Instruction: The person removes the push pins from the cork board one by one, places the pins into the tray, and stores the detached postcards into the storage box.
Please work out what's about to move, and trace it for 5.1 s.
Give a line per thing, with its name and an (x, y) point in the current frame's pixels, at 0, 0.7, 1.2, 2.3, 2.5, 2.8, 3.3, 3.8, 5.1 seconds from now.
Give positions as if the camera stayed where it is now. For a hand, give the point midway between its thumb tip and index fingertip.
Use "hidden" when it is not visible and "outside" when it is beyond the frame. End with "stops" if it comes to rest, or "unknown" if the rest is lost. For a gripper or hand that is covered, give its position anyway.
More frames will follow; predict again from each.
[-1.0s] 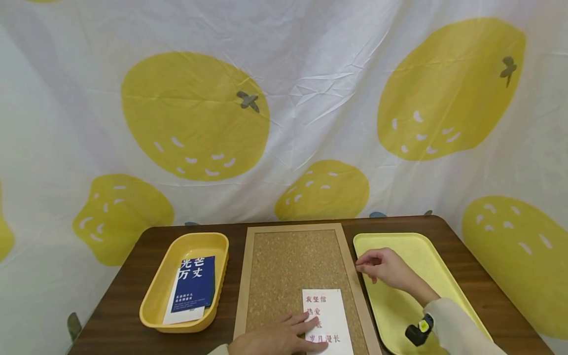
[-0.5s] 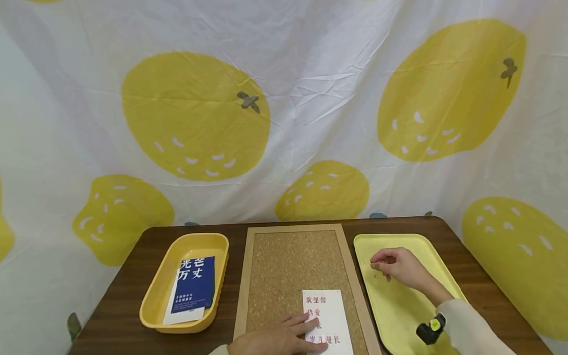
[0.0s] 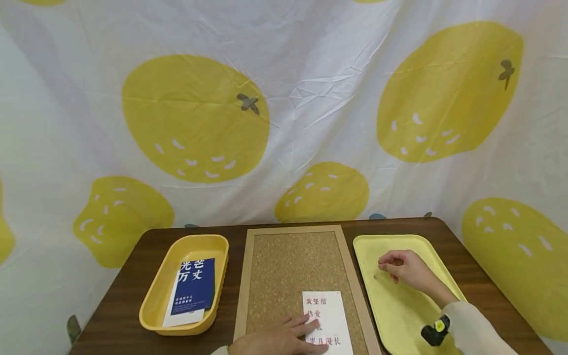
right hand: (377, 260) (380, 263) (379, 265) (370, 264) (366, 264) (361, 265) (345, 272) (335, 284) (333, 287)

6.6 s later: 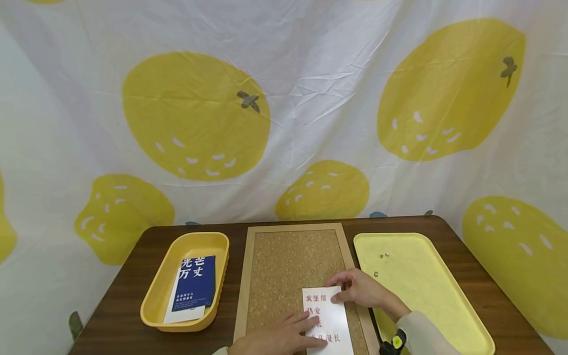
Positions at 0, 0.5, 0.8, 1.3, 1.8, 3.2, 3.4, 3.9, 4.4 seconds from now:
left hand: (321, 349) (319, 347) (318, 343) (306, 328) (288, 308) (211, 271) (199, 269) (177, 266) (177, 276)

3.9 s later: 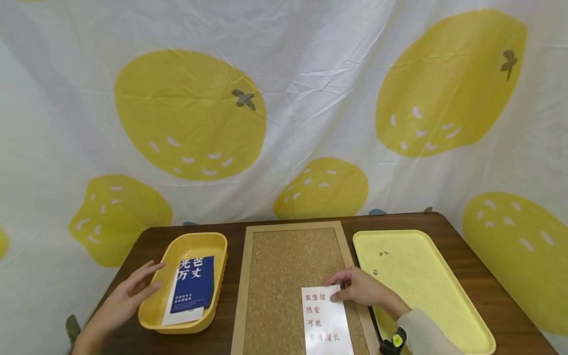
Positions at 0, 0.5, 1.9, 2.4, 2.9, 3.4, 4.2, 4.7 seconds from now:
white postcard with red characters: (325, 320) (325, 321) (327, 317) (327, 314) (321, 306) (311, 295) (287, 278) (266, 270)
left hand: (175, 268) (176, 277) stops
right hand: (328, 284) (328, 284) (329, 280) (329, 275) (324, 267) (317, 258) (296, 243) (279, 237)

